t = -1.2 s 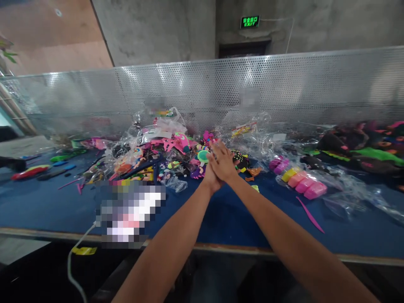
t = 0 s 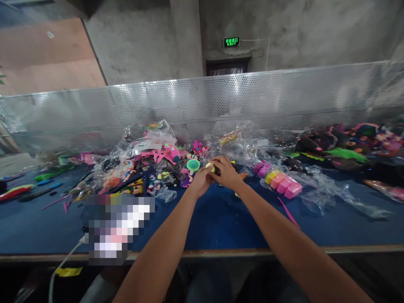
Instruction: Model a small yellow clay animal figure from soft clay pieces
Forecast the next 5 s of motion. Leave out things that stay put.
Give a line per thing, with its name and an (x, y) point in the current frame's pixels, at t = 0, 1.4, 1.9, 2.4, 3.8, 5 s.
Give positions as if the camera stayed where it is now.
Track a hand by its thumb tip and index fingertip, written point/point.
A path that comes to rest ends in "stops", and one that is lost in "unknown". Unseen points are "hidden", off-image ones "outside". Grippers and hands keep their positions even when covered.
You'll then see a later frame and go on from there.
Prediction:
right hand: (210, 173)/(207, 161) (211, 169)/(209, 159) (210, 170)/(207, 160) (210, 170)/(208, 160) (210, 170)/(208, 161) (215, 165)/(212, 166)

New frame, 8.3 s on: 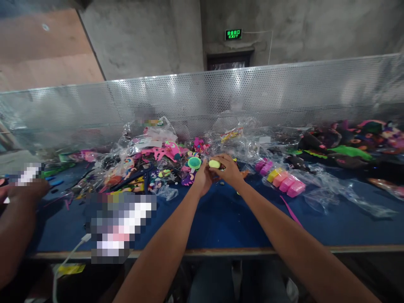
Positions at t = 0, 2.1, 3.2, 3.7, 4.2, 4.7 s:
left hand: (209, 158)/(217, 163) (185, 164)/(189, 158) unknown

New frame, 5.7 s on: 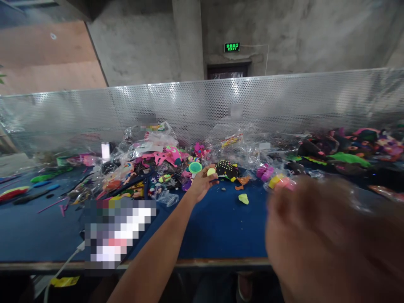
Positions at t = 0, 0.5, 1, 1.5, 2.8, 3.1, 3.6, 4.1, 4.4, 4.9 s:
left hand: (217, 174)/(215, 166) (214, 175)/(211, 170) (210, 169)/(210, 166) (210, 171)/(213, 168) (215, 171)/(215, 171) (214, 171)/(216, 172) (217, 174)/(220, 177) (212, 169)/(217, 173) (214, 171)/(218, 174) (214, 172)/(216, 171)

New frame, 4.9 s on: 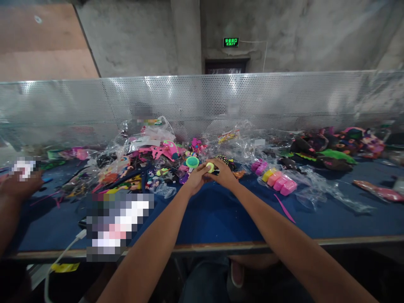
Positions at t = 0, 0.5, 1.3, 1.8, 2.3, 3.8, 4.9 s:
smooth oval yellow clay piece: (210, 167) (208, 166) (207, 171) (208, 172) (207, 172) (205, 172) (214, 176)
left hand: (211, 166)/(213, 165) (207, 163)/(210, 167) (207, 162)/(211, 170) (208, 163)/(211, 173) (208, 162)/(211, 173) (206, 161)/(210, 173) (219, 175)/(217, 177)
right hand: (207, 173)/(205, 161) (218, 167)/(213, 160) (206, 174)/(202, 166) (208, 170)/(203, 169) (208, 168)/(203, 171) (208, 168)/(203, 173) (229, 180)/(233, 180)

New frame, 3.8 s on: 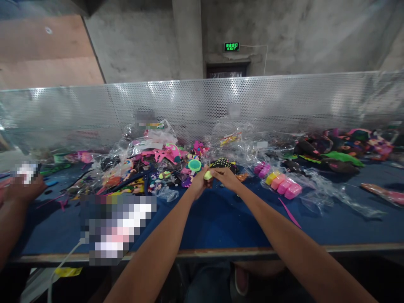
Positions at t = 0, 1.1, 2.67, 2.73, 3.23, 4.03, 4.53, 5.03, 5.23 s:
smooth oval yellow clay piece: (208, 175) (216, 179) hidden hidden (215, 192) stops
small yellow clay lump: (241, 194) (241, 194) hidden hidden hidden hidden hidden (203, 167) (206, 169)
left hand: (209, 164)/(212, 176) (221, 179)/(219, 181) (206, 172)/(225, 162) unknown
right hand: (210, 172)/(206, 176) (232, 184)/(235, 183) (174, 238)/(169, 189) (173, 249)/(167, 196) (180, 273)/(157, 250) (174, 286)/(149, 250) (172, 290)/(156, 224) (210, 158)/(203, 149) (204, 179)/(203, 160)

